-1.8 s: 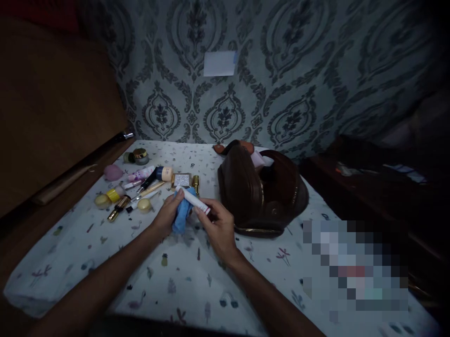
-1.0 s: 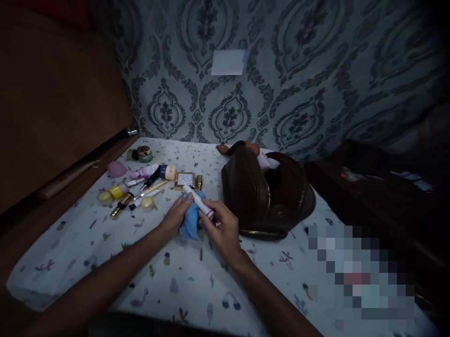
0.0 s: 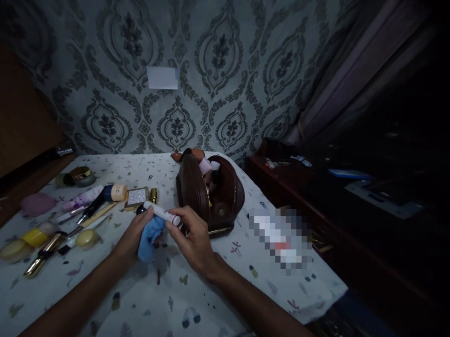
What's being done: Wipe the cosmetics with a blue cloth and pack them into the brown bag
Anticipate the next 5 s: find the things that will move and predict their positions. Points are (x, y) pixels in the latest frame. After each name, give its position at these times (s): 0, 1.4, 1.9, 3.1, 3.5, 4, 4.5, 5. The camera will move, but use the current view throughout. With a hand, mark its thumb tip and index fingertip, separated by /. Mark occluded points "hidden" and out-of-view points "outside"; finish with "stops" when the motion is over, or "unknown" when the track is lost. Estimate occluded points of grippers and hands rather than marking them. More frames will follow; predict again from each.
blue cloth: (149, 239) (136, 216) (149, 214) (148, 220) (139, 214) (138, 180) (148, 189) (126, 213)
white cosmetic tube: (162, 213) (157, 211) (177, 202) hidden hidden hidden hidden hidden
square gold compact with glitter lid: (136, 198) (136, 198) (136, 198) (136, 198) (136, 198) (136, 198) (142, 202) (128, 239)
left hand: (158, 207)/(157, 223) (144, 198)/(144, 204) (158, 208)/(157, 205) (159, 208)/(153, 207) (149, 199)/(145, 200) (143, 182)/(143, 180) (147, 192)/(149, 188) (131, 210)/(134, 210)
right hand: (168, 222)/(166, 215) (162, 226)/(152, 221) (186, 220)/(178, 211) (214, 197)/(205, 194) (213, 195)/(204, 194) (212, 192)/(203, 193) (160, 238)/(149, 235) (144, 242)/(140, 219)

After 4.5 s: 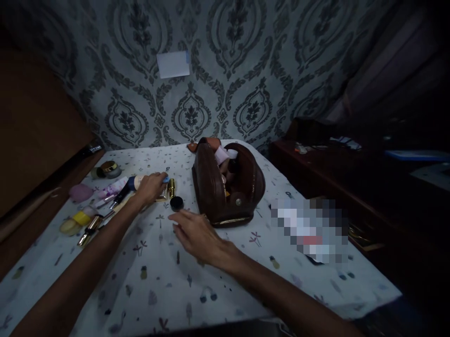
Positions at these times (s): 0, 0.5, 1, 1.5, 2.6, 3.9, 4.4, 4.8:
blue cloth: (166, 180) (147, 201) (149, 214) (162, 216) (146, 216) (155, 216) (149, 216) (150, 216)
square gold compact with glitter lid: (162, 192) (151, 224) (152, 232) (164, 234) (164, 224) (166, 234) (168, 224) (166, 232)
left hand: (165, 182)/(167, 179) (151, 199)/(154, 199) (152, 213)/(155, 210) (167, 215)/(168, 219) (152, 203)/(151, 207) (160, 216)/(168, 211) (156, 208)/(161, 205) (158, 209)/(162, 206)
right hand: (177, 224)/(168, 221) (165, 227)/(160, 207) (150, 249)/(154, 213) (165, 249)/(169, 204) (165, 240)/(172, 203) (167, 228)/(166, 217) (172, 217)/(172, 214) (167, 232)/(170, 217)

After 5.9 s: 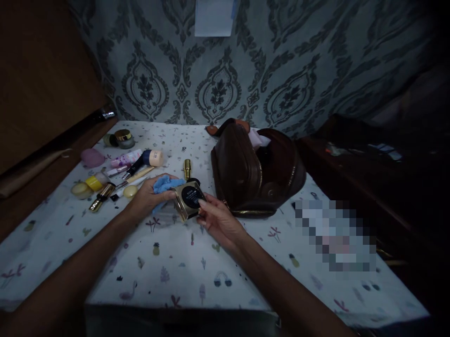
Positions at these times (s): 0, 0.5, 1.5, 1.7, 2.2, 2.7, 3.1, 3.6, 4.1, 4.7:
blue cloth: (166, 186) (169, 187) (170, 188) (174, 193) (182, 204) (177, 195) (174, 194) (178, 200) (184, 210) (186, 210)
square gold compact with glitter lid: (190, 198) (189, 202) (190, 195) (188, 199) (187, 210) (184, 205) (191, 196) (195, 192) (194, 192) (191, 196)
left hand: (178, 192)/(178, 183) (175, 191)/(182, 178) (178, 187)/(183, 180) (179, 192)/(185, 184) (185, 204)/(197, 195) (177, 195)/(186, 188) (174, 193)/(181, 187) (180, 201)/(181, 197) (184, 210)/(191, 205) (188, 209)/(194, 201)
right hand: (197, 201)/(197, 195) (192, 207)/(194, 188) (202, 196)/(202, 189) (196, 199)/(198, 191) (189, 207)/(192, 198) (190, 205)/(193, 194) (198, 197)/(202, 190) (202, 194)/(206, 188) (205, 193)/(203, 187) (197, 200)/(192, 192)

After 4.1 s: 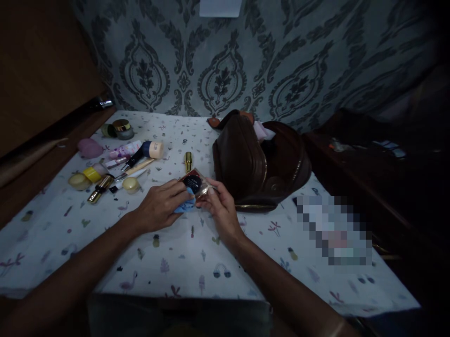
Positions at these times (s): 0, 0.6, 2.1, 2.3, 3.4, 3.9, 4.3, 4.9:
blue cloth: (185, 203) (187, 203) (183, 206) (178, 202) hidden (170, 190) stops
square gold compact with glitter lid: (195, 185) (192, 189) (193, 204) (189, 205) (184, 191) (191, 202) (193, 202) (198, 196)
right hand: (207, 186)/(204, 180) (199, 194)/(193, 185) (184, 211)/(186, 188) (181, 212)/(185, 185) (190, 200)/(197, 187) (189, 200)/(189, 191) (191, 199)/(191, 189) (201, 191)/(200, 184)

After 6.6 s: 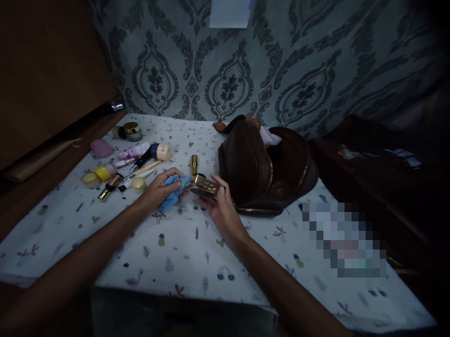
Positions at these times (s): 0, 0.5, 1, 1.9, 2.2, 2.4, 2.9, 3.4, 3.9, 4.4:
blue cloth: (174, 191) (175, 187) (183, 187) (189, 212) (193, 205) (189, 194) (182, 194) (174, 200) (184, 202) (173, 187)
square gold compact with glitter lid: (205, 188) (196, 195) (193, 200) (199, 195) (200, 196) (194, 205) (193, 200) (192, 199) (197, 199) (191, 198)
left hand: (185, 183)/(182, 180) (184, 185)/(184, 182) (189, 187)/(193, 184) (195, 214)/(204, 217) (196, 206)/(203, 202) (192, 196)/(200, 187) (183, 193)/(188, 193) (177, 205)/(177, 207) (198, 206)/(196, 208) (184, 189)/(180, 190)
right hand: (218, 186)/(209, 176) (194, 207)/(209, 173) (186, 218)/(202, 177) (187, 217)/(206, 175) (188, 215)/(204, 177) (185, 218)/(201, 177) (186, 215)/(201, 177) (187, 213)/(202, 179) (190, 212)/(200, 180) (186, 216)/(198, 181)

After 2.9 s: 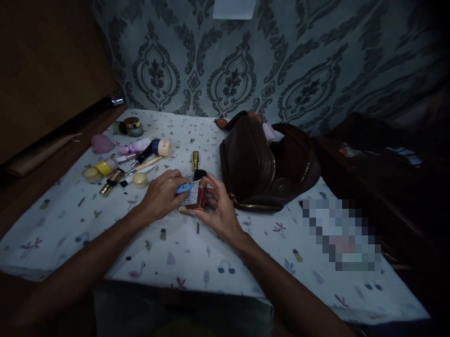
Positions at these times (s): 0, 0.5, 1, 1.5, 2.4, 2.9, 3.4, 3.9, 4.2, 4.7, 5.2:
blue cloth: (184, 189) (176, 196) (186, 197) (175, 182) (233, 168) (288, 153) (277, 179) (274, 181) stops
square gold compact with glitter lid: (195, 196) (194, 195) (199, 194) (193, 194) (227, 180) (330, 118) (287, 147) hidden hidden hidden hidden
left hand: (184, 189)/(190, 189) (179, 200)/(179, 202) (200, 201)/(198, 203) (186, 185)/(182, 186) unknown
right hand: (188, 210)/(203, 172) (189, 209)/(204, 174) (192, 208)/(203, 176) (189, 211)/(200, 177) (244, 195)/(239, 176) (340, 123)/(346, 116) (292, 152)/(283, 143) (272, 163)/(266, 157) (271, 163)/(264, 153) (281, 170)/(271, 162) unknown

